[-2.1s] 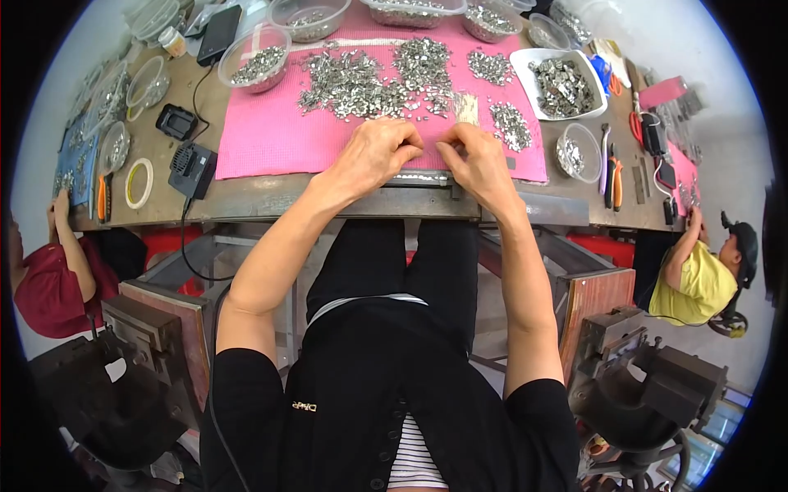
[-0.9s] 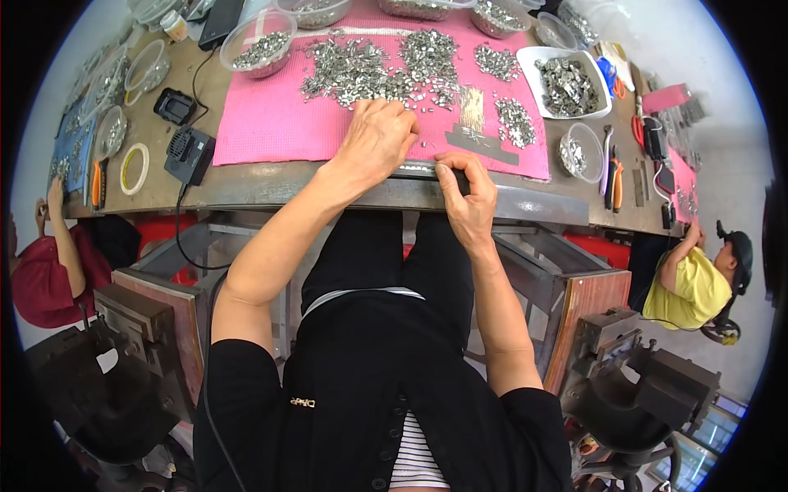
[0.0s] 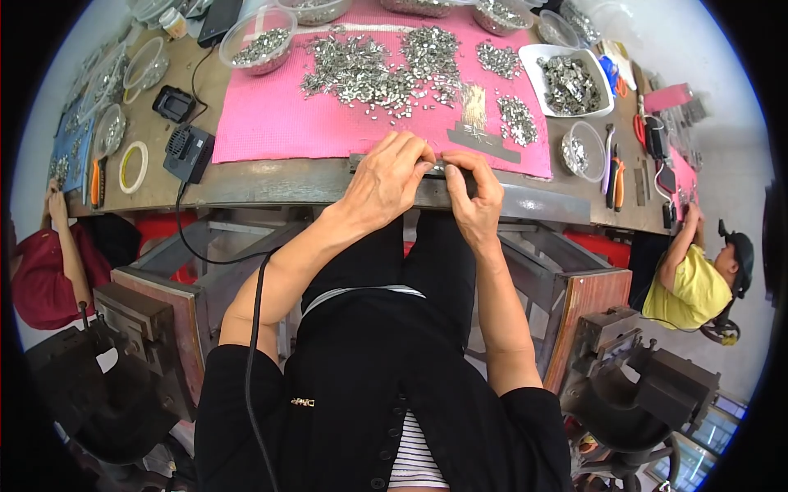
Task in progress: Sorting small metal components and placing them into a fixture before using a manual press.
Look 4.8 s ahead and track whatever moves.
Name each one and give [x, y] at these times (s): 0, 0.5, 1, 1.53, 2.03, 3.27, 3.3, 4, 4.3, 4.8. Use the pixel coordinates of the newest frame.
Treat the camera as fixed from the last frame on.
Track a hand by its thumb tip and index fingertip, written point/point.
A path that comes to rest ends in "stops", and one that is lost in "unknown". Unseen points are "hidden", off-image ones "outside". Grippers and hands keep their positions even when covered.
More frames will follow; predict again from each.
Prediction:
left hand: [422, 164]/[424, 156] [425, 173]/[426, 164] [433, 144]/[433, 136] [412, 138]/[404, 131] [319, 163]/[316, 147] [447, 143]/[443, 135] [445, 144]/[442, 136] [417, 160]/[411, 153] [421, 163]/[419, 155] [425, 164]/[423, 159]
right hand: [445, 169]/[447, 161] [448, 168]/[447, 162] [487, 154]/[490, 149] [487, 145]/[477, 131] [490, 149]/[485, 140] [457, 141]/[461, 130] [456, 142]/[460, 132] [449, 172]/[456, 166] [448, 170]/[454, 162] [474, 170]/[476, 161]

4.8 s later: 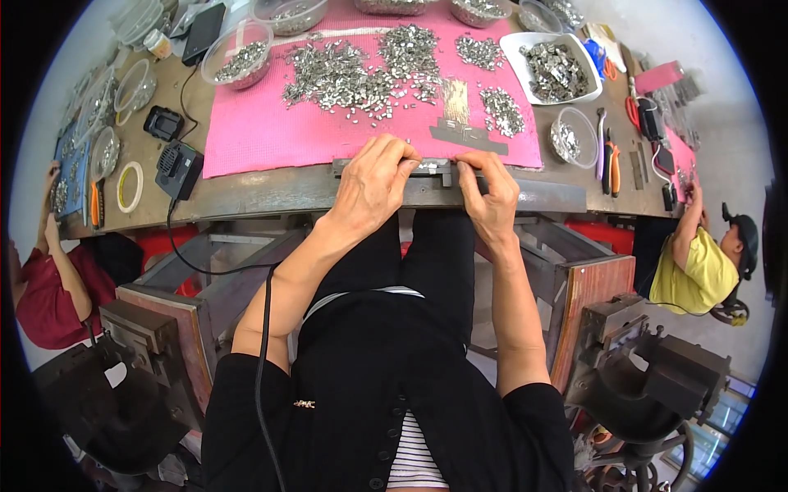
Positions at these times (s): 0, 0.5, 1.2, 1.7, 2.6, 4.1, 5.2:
long steel jig fixture: [422, 171] [422, 171] [417, 171] [413, 169] [394, 167] [619, 335] [632, 335]
dark press handwheel: [640, 453] [640, 453] [640, 453] [640, 453] [640, 453] [640, 453] [630, 465]
silver metal link strip: [425, 166] [425, 166] [425, 166] [425, 166] [400, 165] [609, 331] hidden
left hand: [410, 163]/[408, 158] [409, 170]/[410, 162] [404, 176]/[409, 158] [403, 176]/[405, 153] [395, 178]/[389, 148] [624, 318]/[633, 315] [590, 355]/[623, 326]
right hand: [461, 166]/[462, 157] [472, 146]/[473, 138] [468, 134]/[470, 131] [451, 149]/[456, 146] [435, 174]/[434, 152] [592, 352]/[603, 360] outside

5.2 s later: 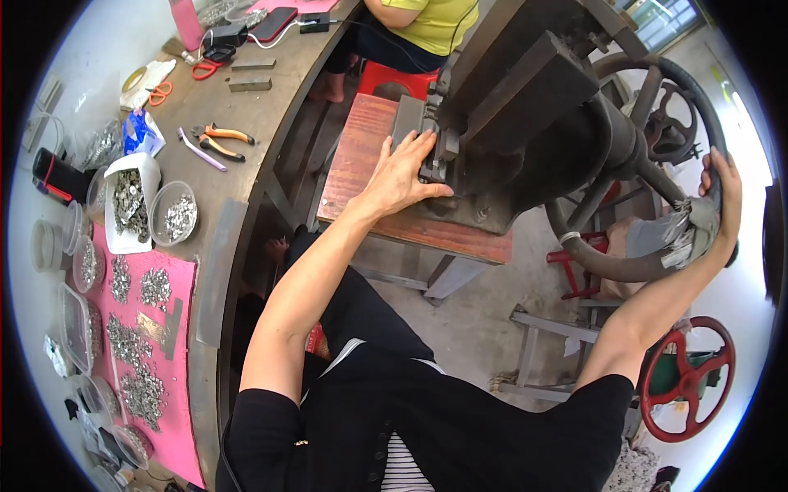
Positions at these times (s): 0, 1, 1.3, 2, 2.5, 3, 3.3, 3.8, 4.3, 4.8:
long steel jig fixture: [430, 141] [435, 151] [431, 152] [356, 222] [192, 375] [189, 375] [186, 397] [187, 389] [189, 384] [189, 405]
silver metal link strip: hidden hidden [430, 153] [356, 212] [199, 366] [192, 374] [188, 378] [188, 378] hidden hidden
left hand: [446, 196]/[430, 134] [443, 191]/[428, 130] [415, 119]/[422, 84] [346, 234]/[331, 217] [207, 382]/[191, 382] [202, 374]/[186, 368] [204, 431]/[186, 431] [210, 399]/[185, 400] [206, 383]/[177, 383] [194, 318]/[179, 297]
right hand: [713, 148]/[708, 162] [677, 215]/[684, 220] [722, 127]/[738, 118] [410, 229]/[408, 179] [213, 329]/[196, 324] [209, 347]/[179, 332] [206, 347]/[180, 332] [202, 349]/[181, 339] [128, 246]/[129, 228] [201, 298]/[183, 296]

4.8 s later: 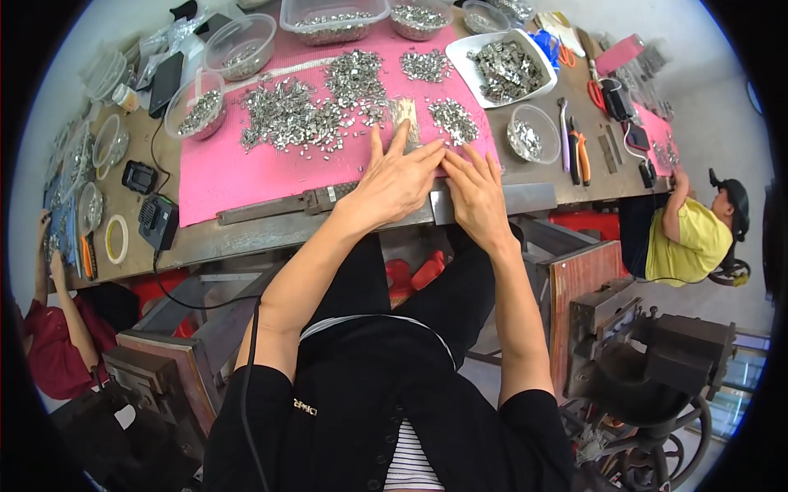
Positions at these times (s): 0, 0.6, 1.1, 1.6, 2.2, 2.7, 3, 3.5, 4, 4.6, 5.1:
left hand: [427, 173]/[440, 149] [430, 152]/[428, 147] [432, 154]/[432, 147] [372, 183]/[371, 178] [392, 172]/[393, 166] [430, 156]/[432, 149] [432, 158]/[433, 151] [412, 149]/[413, 147] [365, 183]/[364, 179] [376, 188]/[375, 182] [359, 174]/[351, 165]
right hand: [452, 177]/[446, 155] [449, 146]/[450, 140] [448, 151]/[454, 147] [449, 150]/[451, 144] [452, 153]/[455, 148] [456, 155]/[459, 150] [460, 155]/[464, 150] [453, 153]/[457, 149] [416, 172]/[421, 167] [413, 178]/[411, 169] [524, 135]/[525, 130]

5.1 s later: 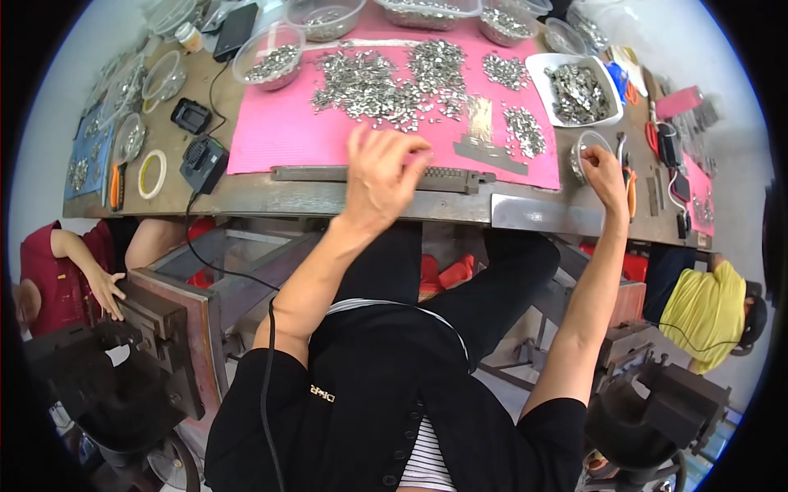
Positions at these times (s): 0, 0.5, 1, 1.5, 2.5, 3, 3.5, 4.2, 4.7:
left hand: [426, 159]/[421, 149] [370, 129]/[367, 123] [363, 121]/[360, 118] [399, 172]/[399, 165] [439, 172]/[429, 161] [389, 144]/[388, 119] [354, 154]/[358, 141] [362, 142]/[362, 136] [365, 131]/[361, 128]
right hand: [581, 159]/[582, 154] [564, 155]/[564, 148] [512, 168]/[513, 159] [509, 166]/[508, 161] [468, 178]/[468, 169] [467, 173]/[471, 165] [454, 160]/[454, 154] [382, 141]/[384, 137] [424, 170]/[426, 164]

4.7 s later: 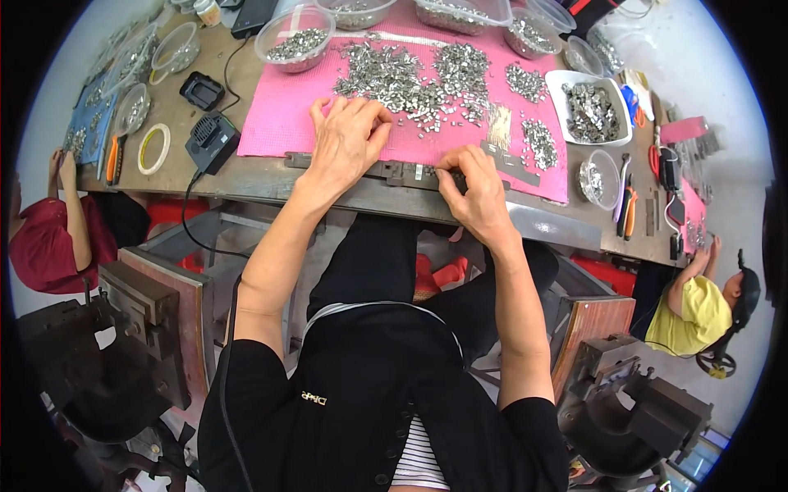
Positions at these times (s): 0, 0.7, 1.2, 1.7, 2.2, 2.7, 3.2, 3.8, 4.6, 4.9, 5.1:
left hand: [385, 127]/[382, 124] [401, 124]/[396, 121] [393, 127]/[391, 122] [418, 162]/[417, 155] [427, 175]/[429, 168] [398, 120]/[398, 114] [397, 122]/[397, 116] [409, 133]/[406, 131] [439, 173]/[439, 166] [449, 179]/[449, 172] [448, 179]/[452, 170]
right hand: [442, 172]/[445, 167] [429, 130]/[430, 125] [422, 124]/[428, 124] [455, 165]/[460, 161] [448, 181]/[451, 173] [420, 126]/[419, 120] [414, 116]/[420, 113] [455, 176]/[457, 171] [463, 180]/[462, 172] [483, 175]/[487, 168] [482, 176]/[486, 169]

